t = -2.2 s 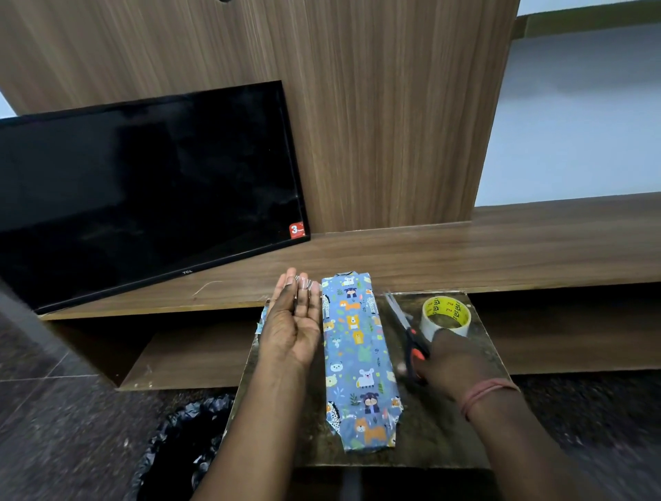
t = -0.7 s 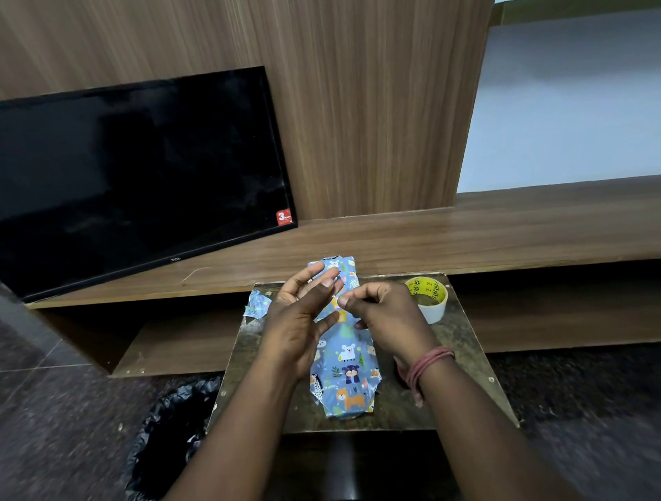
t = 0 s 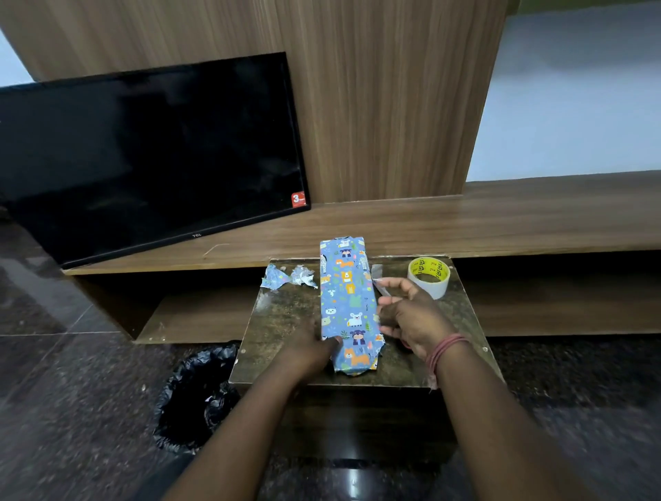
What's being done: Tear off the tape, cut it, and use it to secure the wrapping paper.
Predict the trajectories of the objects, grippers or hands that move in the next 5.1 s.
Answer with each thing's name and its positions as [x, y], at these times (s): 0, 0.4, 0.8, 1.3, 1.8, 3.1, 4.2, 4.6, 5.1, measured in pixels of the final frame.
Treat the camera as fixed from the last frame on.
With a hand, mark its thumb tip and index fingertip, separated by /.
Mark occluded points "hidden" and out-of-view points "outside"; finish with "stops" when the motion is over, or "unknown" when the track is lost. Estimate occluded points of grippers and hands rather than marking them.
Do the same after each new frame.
box wrapped in blue animal-print paper: [348, 300] [350, 288] [344, 269] [343, 266] [338, 262] [345, 254] [345, 243] stops
small piece of clear tape: [377, 272] [374, 254] [402, 209] [408, 196] [346, 205] [429, 199] [358, 255] [349, 262] [343, 261]
left hand: [337, 340]/[335, 322] [320, 328]/[335, 300] [325, 291]/[327, 262] [329, 284]/[329, 262] [329, 281]/[330, 254] [343, 268]/[323, 235] [343, 260]/[325, 233] stops
right hand: [381, 314]/[374, 288] [378, 309]/[374, 270] [364, 283]/[394, 223] [367, 275]/[398, 208] [349, 278]/[354, 210] [359, 264]/[418, 208] [361, 251]/[358, 253] [353, 258]/[351, 262] [348, 258]/[349, 268]

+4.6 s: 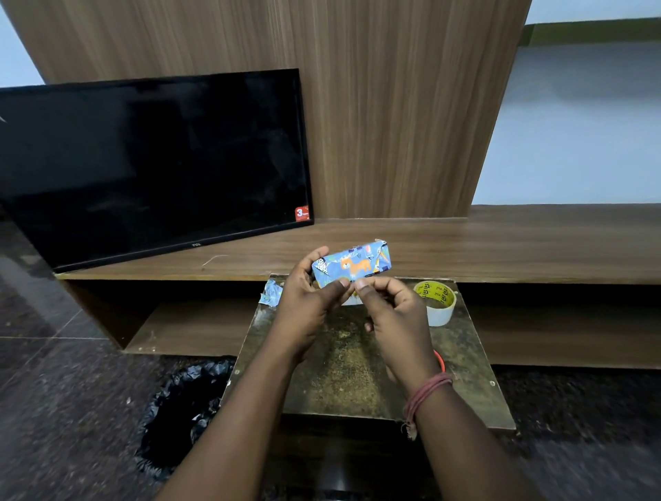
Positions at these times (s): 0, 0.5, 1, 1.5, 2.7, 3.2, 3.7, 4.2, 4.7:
left hand: [346, 284]/[333, 253] [349, 283]/[333, 252] [352, 282]/[333, 251] [349, 288]/[337, 253] [352, 268]/[338, 253] [346, 267]/[334, 254] [310, 247]/[333, 256] [347, 258]/[341, 257] [333, 274]/[343, 267]
right hand: [359, 282]/[358, 287] [354, 281]/[355, 292] [355, 280]/[356, 290] [355, 279]/[359, 292] [362, 283]/[364, 284] [358, 277]/[366, 296] [372, 293]/[365, 303] [400, 260]/[368, 286] [383, 280]/[374, 278]

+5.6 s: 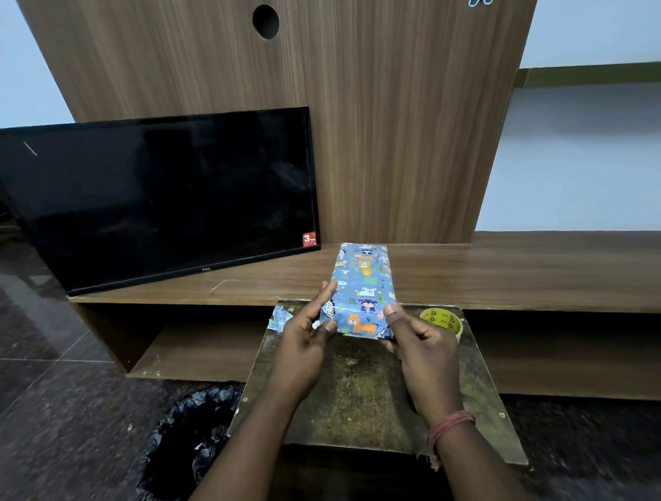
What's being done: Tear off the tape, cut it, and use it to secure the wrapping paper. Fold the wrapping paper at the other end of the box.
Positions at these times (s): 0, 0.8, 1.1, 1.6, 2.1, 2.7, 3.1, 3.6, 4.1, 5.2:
box wrapped in blue animal-print paper: [362, 290] [355, 265] [372, 267] [367, 280] [364, 289] [353, 295] [370, 290] [379, 284] [367, 291] [351, 360]
left hand: [333, 327]/[338, 283] [338, 338]/[335, 309] [335, 343]/[331, 303] [335, 295]/[319, 258] [344, 261]/[354, 252] [340, 273]/[362, 264] [364, 282]/[364, 274] [370, 302]/[365, 269] [367, 319]/[323, 251] [345, 421]/[330, 348]
right hand: [391, 309]/[383, 308] [386, 351]/[380, 309] [377, 331]/[390, 298] [386, 294]/[410, 257] [397, 274]/[389, 269] [385, 279]/[376, 261] [397, 297]/[380, 274] [385, 295]/[387, 245] [371, 314]/[388, 250] [374, 400]/[360, 367]

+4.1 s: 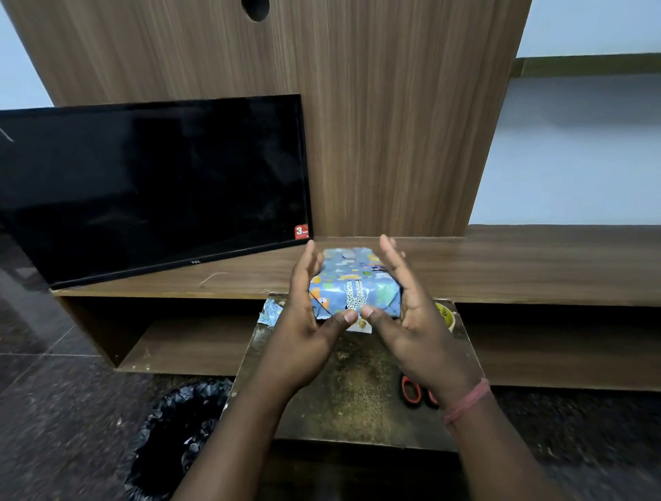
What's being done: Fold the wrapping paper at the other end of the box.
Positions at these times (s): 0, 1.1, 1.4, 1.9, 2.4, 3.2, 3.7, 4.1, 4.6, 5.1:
box wrapped in blue animal-print paper: [354, 284] [340, 352] [342, 354] [344, 343] [343, 351] stops
roll of clear tape with yellow core: [444, 318] [444, 318] [444, 318] [430, 323] [389, 307] [366, 313] [355, 302] [333, 285] [335, 282] [327, 281]
left hand: [358, 312]/[313, 243] [336, 414]/[321, 342] [354, 436]/[324, 339] [382, 395]/[344, 318] [376, 323]/[369, 315] [369, 324]/[376, 314] [358, 322]/[360, 316] [328, 318]/[339, 299] [342, 299]/[351, 301] [330, 293]/[331, 293]
right hand: [362, 307]/[380, 242] [365, 394]/[352, 361] [362, 384]/[369, 358] [427, 343]/[429, 327] [395, 318]/[398, 318] [386, 316]/[387, 315] [376, 320]/[383, 318] [358, 313]/[370, 310] [353, 316]/[355, 312] [347, 324]/[354, 323]

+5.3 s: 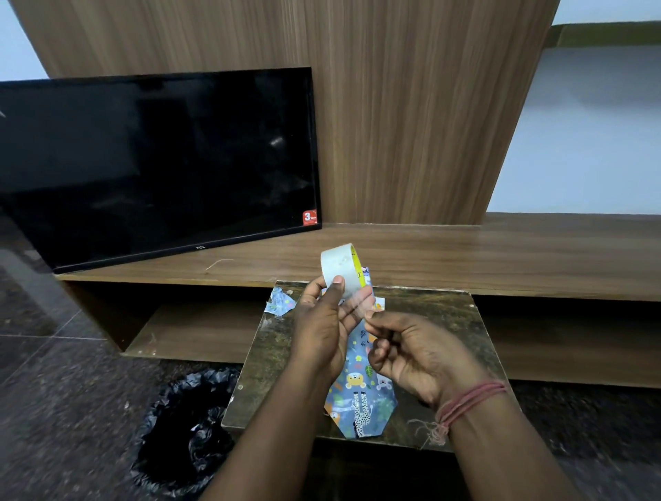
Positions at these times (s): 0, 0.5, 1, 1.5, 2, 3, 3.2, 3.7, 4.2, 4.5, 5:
red and black scissors: [436, 378] [436, 378] [436, 378] [436, 378] [431, 358] [439, 288] [457, 287] [473, 281] [467, 287] [468, 293] [466, 293]
roll of clear tape with yellow core: [342, 270] [337, 273] [326, 270] [338, 279] [354, 278] [379, 313] [385, 307] [393, 294] [390, 304] stops
left hand: [342, 279]/[345, 280] [357, 299]/[352, 283] [347, 298]/[338, 277] [360, 309]/[349, 284] [372, 320]/[365, 282] [385, 361]/[392, 320] [381, 360]/[383, 312] [383, 339]/[378, 312] [388, 342]/[391, 314] [387, 346]/[389, 312] [387, 350]/[389, 316]
right hand: [361, 321]/[366, 321] [359, 332]/[356, 331] [415, 312]/[371, 315] [449, 344]/[446, 350] [427, 355]/[431, 361] [384, 289]/[397, 301] [396, 289]/[408, 295] [405, 277]/[412, 281] [401, 281]/[408, 286] [404, 285]/[411, 293] [401, 285]/[408, 294]

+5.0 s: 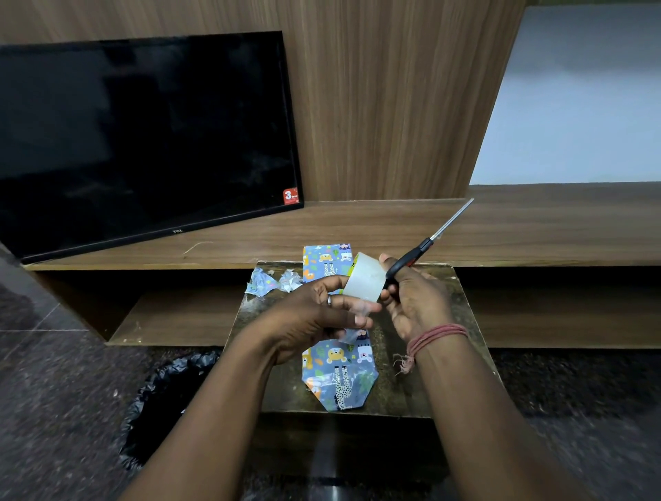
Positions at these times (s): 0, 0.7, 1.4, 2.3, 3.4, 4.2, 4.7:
red and black scissors: [420, 249] [387, 270] [372, 251] [414, 239] [428, 243] [418, 260] [446, 246]
roll of clear tape with yellow core: [365, 278] [333, 260] [323, 222] [366, 219] [369, 229] [350, 211] [344, 218]
left hand: [364, 323]/[367, 289] [334, 304]/[337, 271] [301, 248]/[320, 233] [334, 246]/[357, 231] [335, 253]/[357, 243] [332, 258]/[358, 233] [336, 280]/[355, 237]
right hand: [379, 258]/[386, 266] [367, 301]/[381, 307] [367, 306]/[362, 328] [385, 299]/[372, 317] [397, 296]/[382, 316] [378, 315]/[374, 304] [387, 281]/[406, 309]

